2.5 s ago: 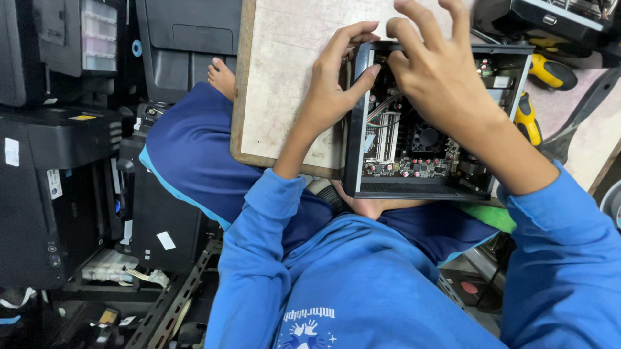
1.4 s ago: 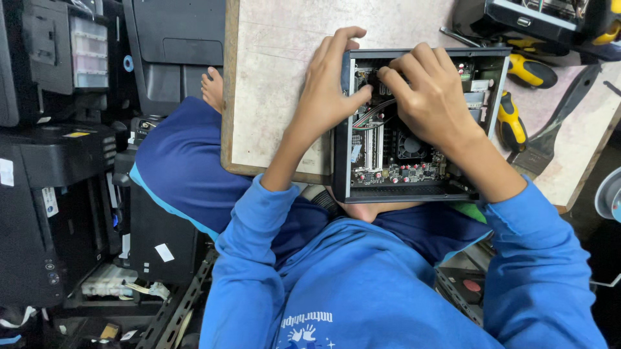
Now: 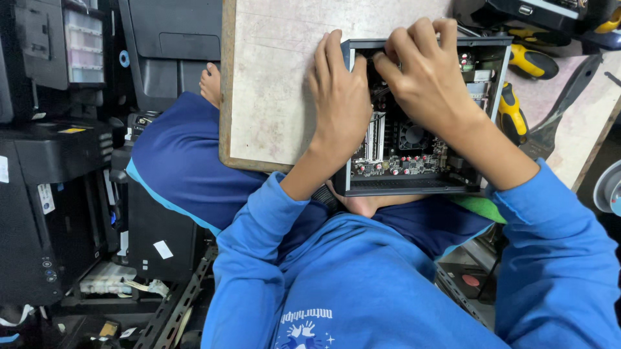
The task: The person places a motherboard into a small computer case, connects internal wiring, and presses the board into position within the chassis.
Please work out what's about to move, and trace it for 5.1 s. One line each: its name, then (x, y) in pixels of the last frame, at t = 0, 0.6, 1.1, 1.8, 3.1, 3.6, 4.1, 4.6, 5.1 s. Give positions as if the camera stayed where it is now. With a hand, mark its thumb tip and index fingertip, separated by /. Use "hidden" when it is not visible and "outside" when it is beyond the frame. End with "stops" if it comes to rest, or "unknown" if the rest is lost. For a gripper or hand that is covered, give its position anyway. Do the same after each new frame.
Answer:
multicolored internal wires with connector: hidden hidden (382, 91) (386, 91) (368, 117) (367, 117) (368, 117) (368, 119) (375, 107)
left hand: (351, 75)/(359, 65) (354, 78)/(362, 66) (362, 79)/(367, 54) (376, 66)/(353, 16) (368, 81)/(345, 15) (370, 86)/(343, 23) (373, 87)/(345, 32) (369, 86)/(346, 34) (371, 82)/(343, 27)
right hand: (389, 47)/(387, 54) (376, 52)/(383, 65) (386, 43)/(395, 61) (397, 47)/(381, 45) (375, 50)/(369, 60) (380, 49)/(376, 60) (379, 56)/(376, 66) (382, 53)/(381, 71) (384, 50)/(378, 55)

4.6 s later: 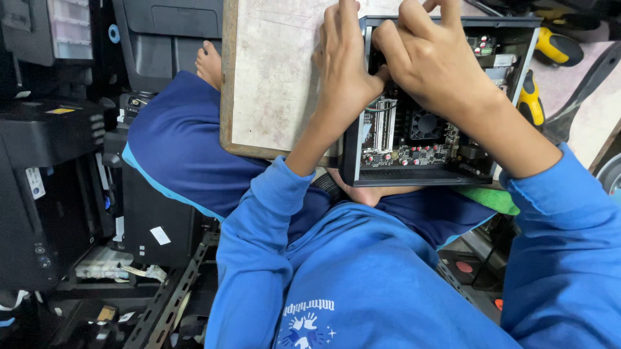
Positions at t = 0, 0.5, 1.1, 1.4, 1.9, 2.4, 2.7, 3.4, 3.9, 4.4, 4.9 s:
small black computer case with motherboard: (437, 104) (437, 103) (437, 102) (438, 103) (438, 103) (435, 101) (437, 102) (454, 92) (470, 72) (468, 67) (460, 80)
multicolored internal wires with connector: (380, 105) (388, 92) (390, 87) (387, 92) (387, 89) (385, 90) (389, 85) (424, 62) (434, 62) (459, 53) (438, 63)
left hand: (381, 68)/(360, 9) (383, 64)/(357, 1) (385, 65)/outside (384, 65)/outside (380, 64)/outside (380, 63)/(358, 4) (383, 62)/(360, 8) (408, 20)/(401, 14) outside (451, 77)/(472, 49) (395, 42)/outside
right hand: (400, 31)/(398, 52) (402, 28)/(395, 34) (393, 41)/(403, 42) (394, 43)/(405, 44) (394, 48)/(403, 45) (392, 43)/(397, 42) (396, 43)/(404, 38) (485, 58)/(490, 51) (484, 34)/(483, 36) (472, 58)/(477, 68) (477, 52)/(484, 43)

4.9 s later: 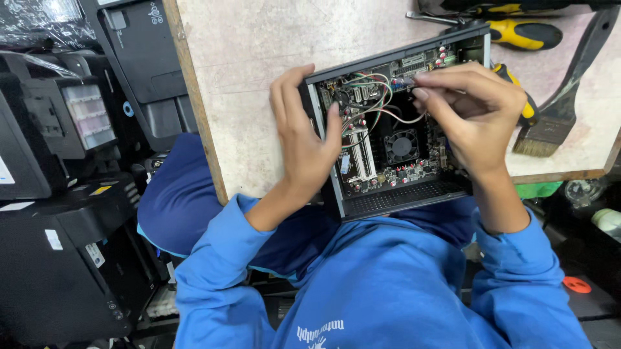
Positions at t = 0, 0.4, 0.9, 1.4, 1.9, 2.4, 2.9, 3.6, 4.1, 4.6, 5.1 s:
small black computer case with motherboard: (402, 124) (409, 136) (407, 139) (408, 139) (413, 139) (416, 138) stops
multicolored internal wires with connector: (380, 107) (384, 118) (396, 115) (389, 92) (350, 123) (353, 125) (355, 126) (354, 125) (382, 96) (368, 88) (355, 120)
left hand: (332, 102)/(313, 68) (327, 111)/(333, 65) (389, 130)/(373, 94) (407, 134)/(395, 94) (433, 166)/(405, 121) (429, 172)/(411, 120) (423, 169)/(403, 138) (419, 170)/(400, 123) (414, 168)/(401, 104) (431, 168)/(399, 107) (428, 171)/(396, 118)
right hand: (416, 88)/(418, 81) (411, 123)/(417, 119) (426, 127)/(479, 113) (395, 94)/(419, 67) (359, 77)/(338, 76) (340, 86)/(339, 96) (355, 74)/(354, 88) (353, 78)/(351, 83) (376, 100)/(378, 99) (364, 86)/(366, 81) (365, 72)/(364, 81)

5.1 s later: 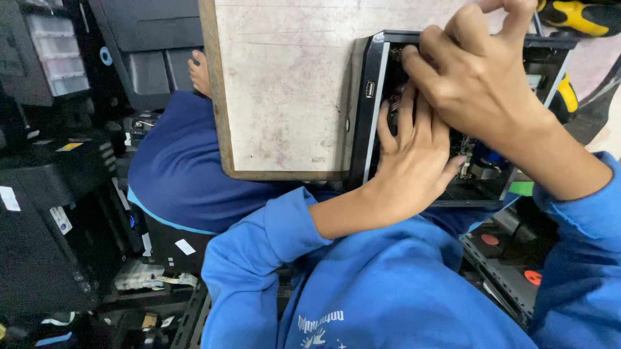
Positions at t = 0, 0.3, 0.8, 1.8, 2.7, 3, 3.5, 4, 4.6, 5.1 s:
small black computer case with motherboard: (458, 121) (459, 121) (460, 119) (461, 119) (464, 119) (463, 119) (465, 117) (463, 117) (465, 119) (472, 119)
multicolored internal wires with connector: (398, 95) (395, 102) (394, 103) (405, 98) (404, 98) (405, 98) (411, 92) (404, 96) (405, 99) (427, 87)
left hand: (461, 160)/(440, 98) (458, 160)/(439, 97) (459, 160)/(440, 97) (355, 32)/(352, 2) (387, 51)/(379, 22) (388, 51)/(379, 22) (388, 50)/(383, 22) (389, 49)/(384, 22) (388, 50)/(386, 25) (405, 49)/(405, 24)
right hand: (429, 38)/(426, 49) (424, 43)/(431, 60) (422, 40)/(440, 69) (413, 44)/(423, 50) (417, 43)/(424, 47) (419, 42)/(425, 46) (430, 43)/(438, 47) (417, 42)/(422, 46) (421, 45)/(435, 57) (448, 51)/(454, 53)

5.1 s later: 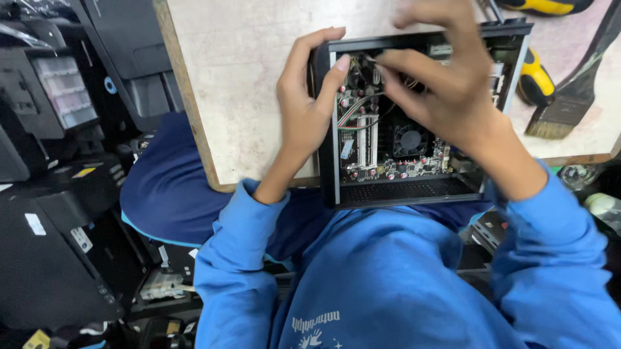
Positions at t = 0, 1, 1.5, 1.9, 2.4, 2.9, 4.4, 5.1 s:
small black computer case with motherboard: (417, 118) (414, 126) (415, 130) (412, 129) (413, 131) (412, 134) (412, 131) (416, 125)
multicolored internal wires with connector: (369, 93) (373, 93) (378, 87) (372, 91) (366, 107) (364, 103) hidden hidden
left hand: (341, 59)/(338, 35) (338, 80)/(343, 57) (338, 82)/(350, 63) (337, 92)/(349, 68) (337, 95)/(346, 70) (333, 92)/(341, 60) (332, 94)/(310, 41) (335, 89)/(306, 41)
right hand: (382, 56)/(387, 58) (389, 86)/(391, 94) (394, 78)/(392, 84) (377, 56)/(377, 57) (366, 49)/(367, 63) (366, 47)/(369, 61) (363, 58)/(362, 70) (363, 50)/(373, 68)

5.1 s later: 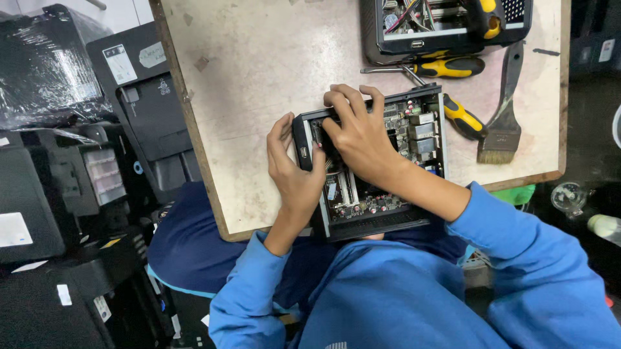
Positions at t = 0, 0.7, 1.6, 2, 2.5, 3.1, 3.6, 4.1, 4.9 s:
small black computer case with motherboard: (375, 164) (377, 164) (382, 170) (374, 167) (375, 168) (372, 181) (377, 177) (374, 165) (378, 165)
multicolored internal wires with connector: hidden (337, 154) (385, 129) (385, 129) (394, 127) (368, 142) (361, 144) (356, 133) (356, 133)
left hand: (312, 146)/(285, 116) (313, 145)/(290, 119) (346, 114)/(353, 78) (365, 105)/(370, 69) (380, 121)/(368, 67) (345, 129)/(329, 101) (343, 127)/(326, 104) (328, 125)/(307, 98) (326, 123)/(307, 100)
right hand: (326, 118)/(335, 128) (343, 127)/(343, 121) (447, 158)/(462, 135) (440, 161)/(452, 158) (404, 94)/(414, 90) (380, 126)/(373, 117) (375, 127)/(382, 121) (373, 207)/(374, 136) (392, 189)/(399, 127)

